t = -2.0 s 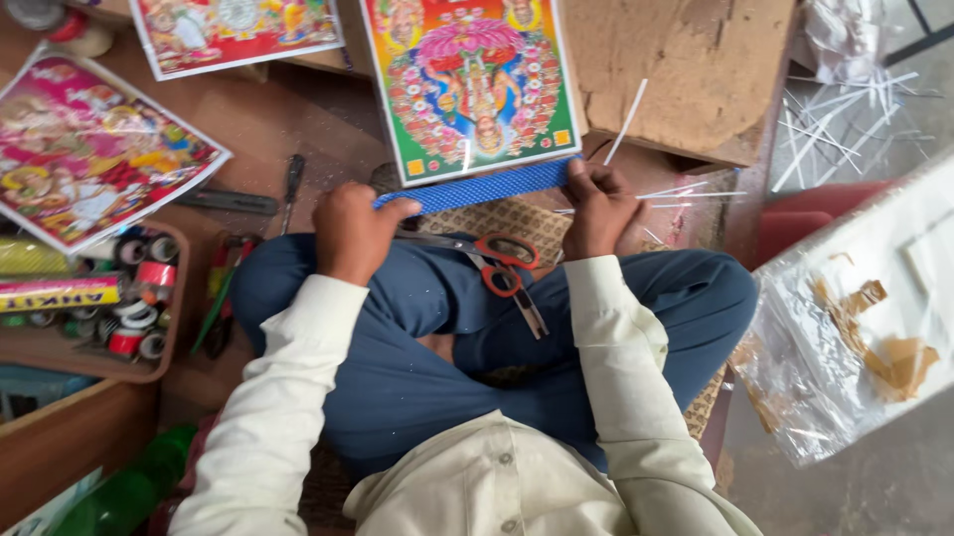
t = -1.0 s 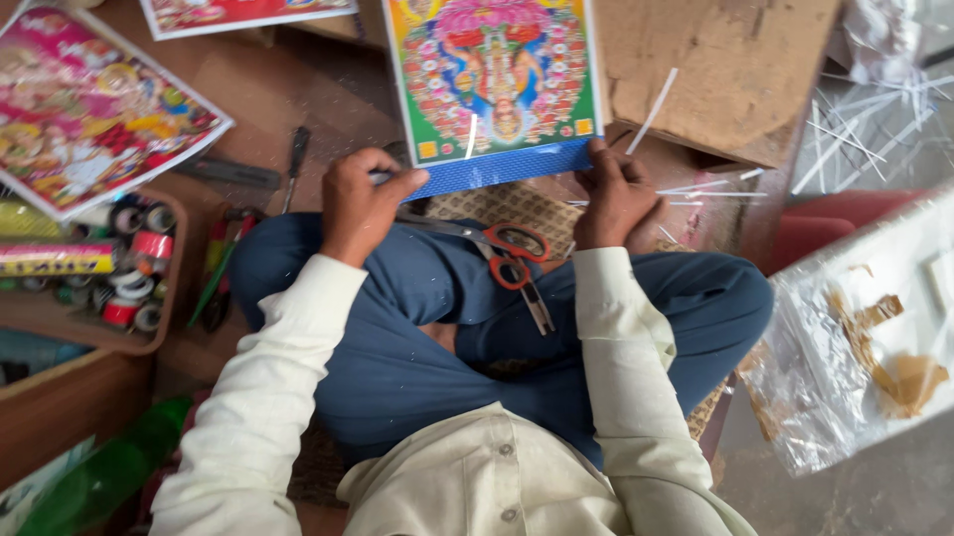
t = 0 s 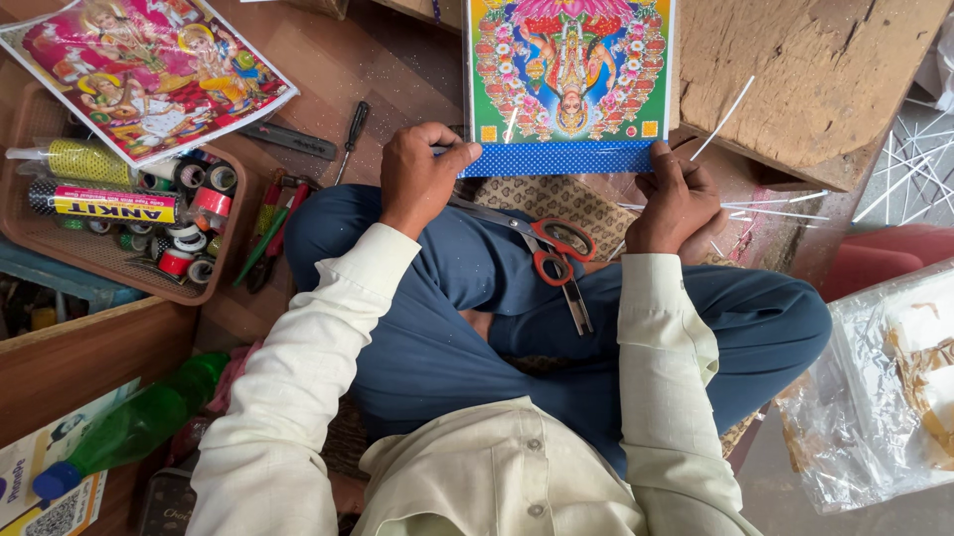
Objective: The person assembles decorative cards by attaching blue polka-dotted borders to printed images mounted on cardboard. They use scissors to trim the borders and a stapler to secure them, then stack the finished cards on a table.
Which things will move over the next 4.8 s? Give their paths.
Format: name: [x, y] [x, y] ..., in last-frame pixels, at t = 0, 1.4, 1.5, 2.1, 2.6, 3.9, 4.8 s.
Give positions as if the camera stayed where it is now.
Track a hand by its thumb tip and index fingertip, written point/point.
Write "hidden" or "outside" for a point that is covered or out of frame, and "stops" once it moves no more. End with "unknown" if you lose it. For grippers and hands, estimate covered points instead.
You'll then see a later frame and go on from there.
orange-handled scissors: [534, 238] [534, 238] [534, 238] [504, 337] [476, 356] [463, 336] [521, 395]
small roll of blue polka-dot tape: [440, 150] hidden hidden hidden hidden hidden [381, 195]
left hand: [477, 149]/[460, 150] [426, 231]/[420, 227] [428, 237]/[412, 213] [428, 248]/[440, 206] [435, 225]/[448, 181] [427, 242]/[441, 196] [415, 215]/[378, 108]
right hand: [666, 147]/[662, 166] [577, 272]/[621, 235] [534, 321]/[557, 284] [510, 377]/[512, 347] [457, 410]/[450, 371] [441, 382]/[439, 339] [511, 468]/[505, 419]

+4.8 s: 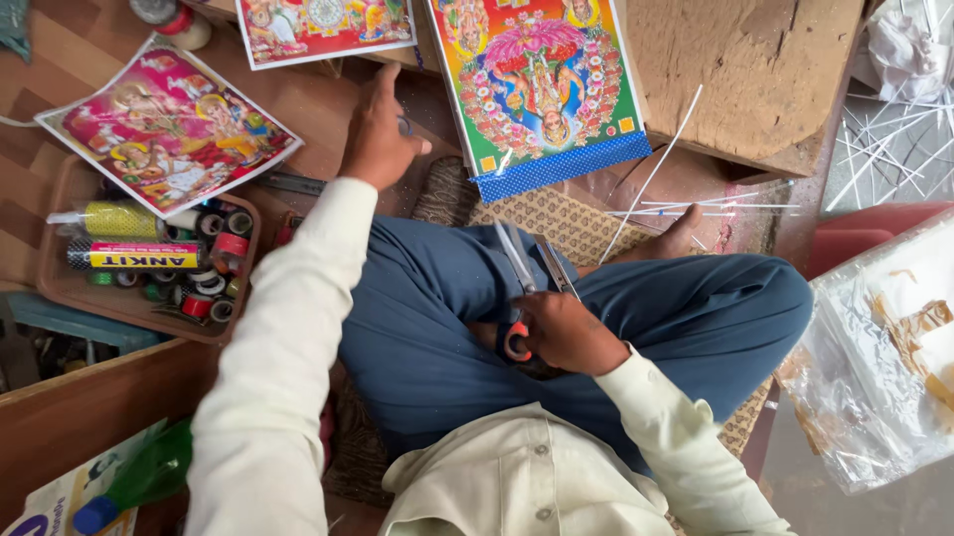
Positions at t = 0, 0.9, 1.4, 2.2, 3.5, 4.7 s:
cardboard-backed deity picture card with blue borders: [534, 71] [535, 54] [596, 79] [601, 201] [637, 185] [613, 177]
orange-handled scissors: [526, 292] [532, 315] stops
small roll of blue polka-dot tape: [402, 125] [407, 150] [409, 163] [386, 158] stops
left hand: [428, 147]/[396, 61] [398, 148]/[426, 68] [413, 164]/[402, 134] [566, 201]/[560, 179] [559, 156]/[556, 167] [548, 152]/[545, 166]
right hand: [523, 333]/[515, 299] [503, 169]/[510, 163] [617, 201]/[619, 196] [742, 254]/[758, 224] [769, 224]/[768, 218] [645, 190]/[678, 144]

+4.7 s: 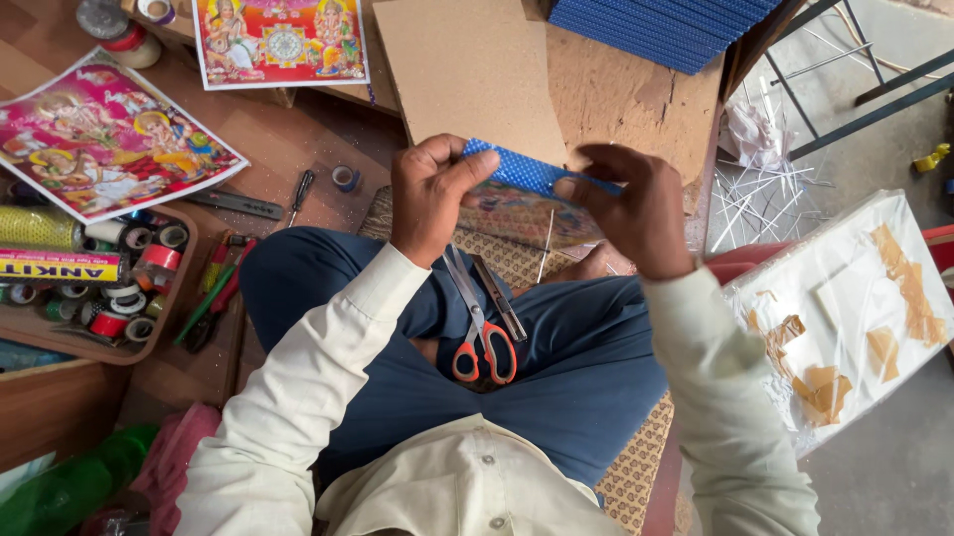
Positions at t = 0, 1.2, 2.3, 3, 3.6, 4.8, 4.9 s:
cardboard-backed deity picture card with blue borders: [544, 199] [568, 206] [555, 206] [563, 201] [560, 217] [557, 235] [555, 232]
metal stapler: [499, 298] [495, 288] [590, 271] [602, 262] [572, 313] [595, 304] [581, 326]
left hand: [491, 152]/[489, 166] [501, 144]/[501, 157] [479, 173]/[478, 185] [484, 167]/[484, 180] [484, 187]/[482, 197] [478, 212]/[481, 212] [479, 205]/[478, 207]
right hand: [566, 186]/[588, 152] [502, 294]/[512, 271] [588, 287]/[601, 246] [607, 273]/[609, 231] [577, 299]/[595, 243] [603, 289]/[638, 241] [593, 323]/[624, 264]

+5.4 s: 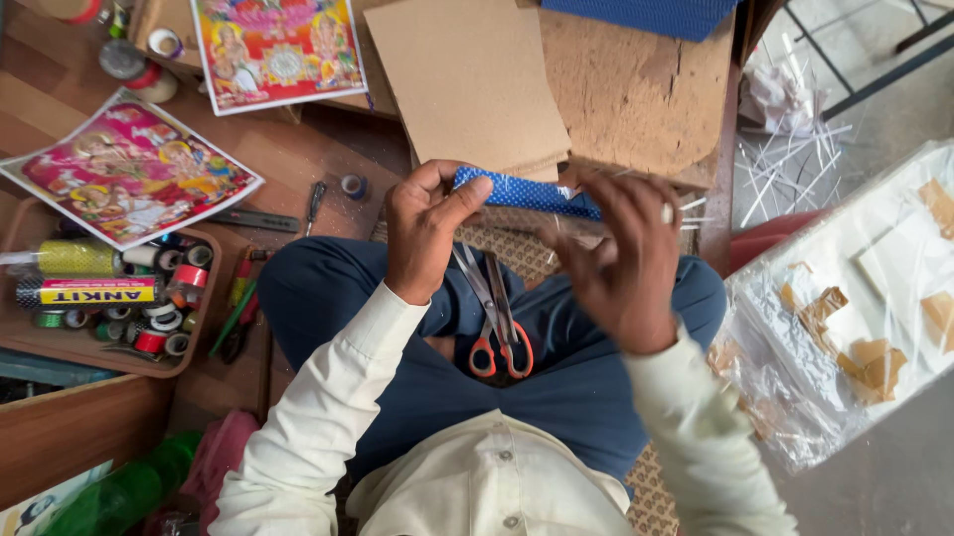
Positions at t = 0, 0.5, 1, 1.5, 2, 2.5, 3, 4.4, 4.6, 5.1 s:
cardboard-backed deity picture card with blue borders: [549, 205] [562, 195] [548, 190] [540, 188] [563, 195] [606, 206] [605, 207] [580, 208] [574, 203] [593, 204]
left hand: [482, 179]/[482, 181] [509, 164]/[504, 175] [489, 151]/[485, 164] [486, 158]/[488, 167] [528, 200]/[543, 157] [636, 223]/[625, 156] [639, 181]/[607, 185] [544, 184]/[530, 189] [515, 174]/[507, 166] [586, 182]/[579, 177]
right hand: [553, 239]/[587, 190] [563, 177]/[577, 192] [547, 155]/[570, 117] [536, 179]/[543, 176] [548, 195]/[556, 151] [682, 207]/[673, 205] [689, 189]/[678, 191] [667, 212]/[669, 193] [670, 206]/[672, 191] [574, 257]/[597, 256]

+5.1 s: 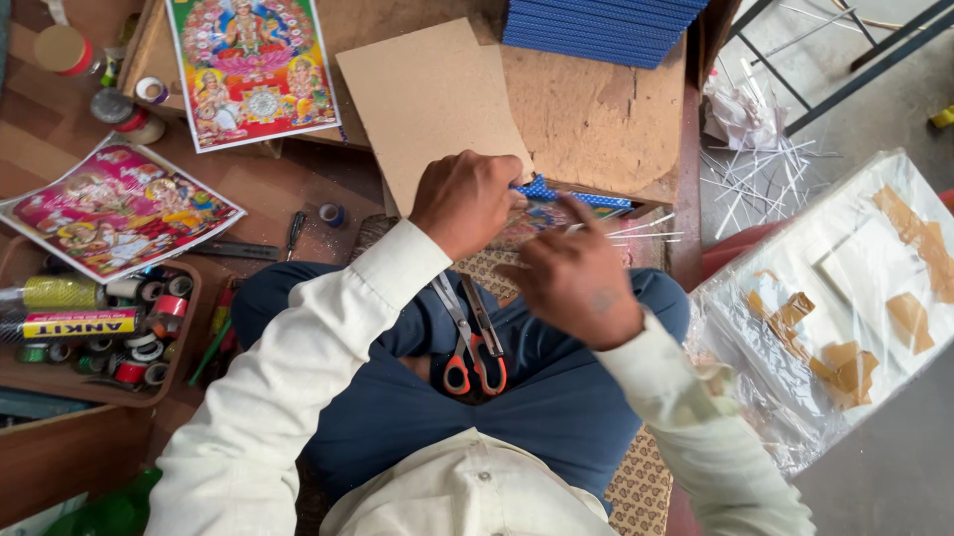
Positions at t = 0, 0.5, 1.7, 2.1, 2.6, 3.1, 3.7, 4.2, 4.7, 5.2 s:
cardboard-backed deity picture card with blue borders: [525, 213] [525, 212] [519, 226] [526, 232] [526, 230] [529, 216] [510, 232] [459, 215] [356, 186] [355, 177]
metal stapler: [483, 316] [483, 316] [483, 316] [483, 316] [483, 316] [483, 316] [483, 316] [478, 312] [473, 308] [501, 303]
left hand: [517, 192]/[509, 188] [522, 200]/[534, 186] [540, 199]/[529, 205] [546, 215]/[531, 218] [526, 201]/[511, 198] [515, 205]/[517, 193] [480, 262]/[489, 255] [450, 318]/[446, 282] [390, 274]/[392, 253] [395, 265]/[407, 248]
right hand: [508, 264]/[529, 262] [480, 276]/[494, 261] [536, 231]/[559, 198] [539, 234]/[561, 209] [532, 235]/[538, 211] [558, 254]/[588, 226] [614, 270]/[579, 244] [526, 255]/[517, 229] [483, 341]/[485, 322] [445, 374]/[470, 357]

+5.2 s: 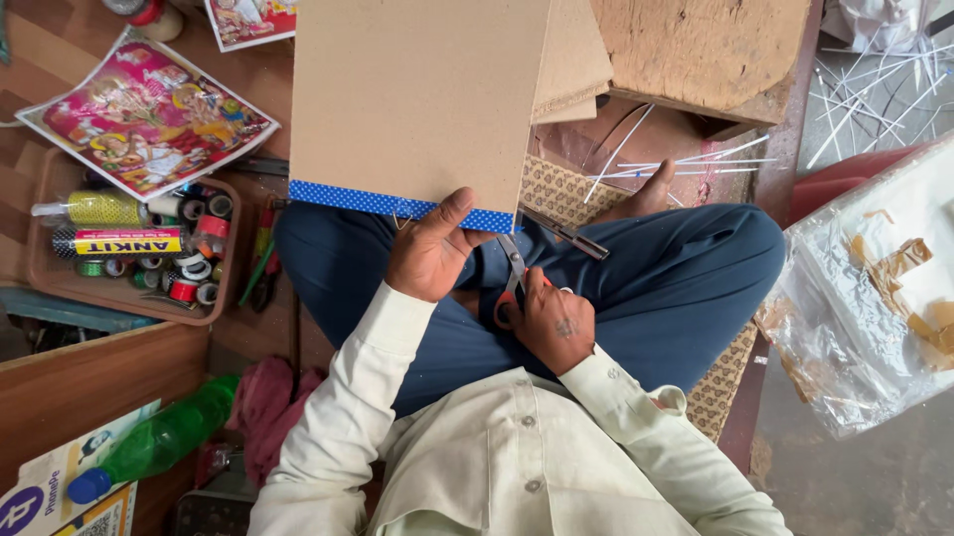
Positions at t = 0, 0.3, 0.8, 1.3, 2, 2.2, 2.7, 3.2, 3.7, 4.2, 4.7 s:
cardboard-backed deity picture card with blue borders: [417, 77] [410, 58] [443, 21] [454, 23] [476, 26] [482, 26] [478, 16] [509, 40] [531, 48] [549, 72] [558, 87]
orange-handled scissors: [517, 271] [533, 270] [597, 252] [617, 275] [591, 262] [590, 262] [577, 261] [598, 238] [623, 215] [658, 188] [681, 168]
left hand: [464, 191]/[476, 171] [467, 189]/[475, 159] [511, 172]/[515, 142] [526, 170]/[531, 144] [537, 174]/[539, 150] [536, 173]/[540, 154] [532, 176]/[535, 151] [541, 205]/[539, 191] [549, 228]/[551, 192] [549, 245]/[555, 205] [548, 266]/[552, 228]
right hand: [505, 310]/[533, 294] [528, 293]/[528, 287] [560, 310]/[578, 243] [641, 345]/[566, 275] [568, 328]/[550, 256] [556, 325]/[550, 257] [531, 310]/[541, 258] [542, 277]/[554, 232] [560, 263]/[572, 214] [585, 250]/[595, 186] [594, 224]/[619, 163]

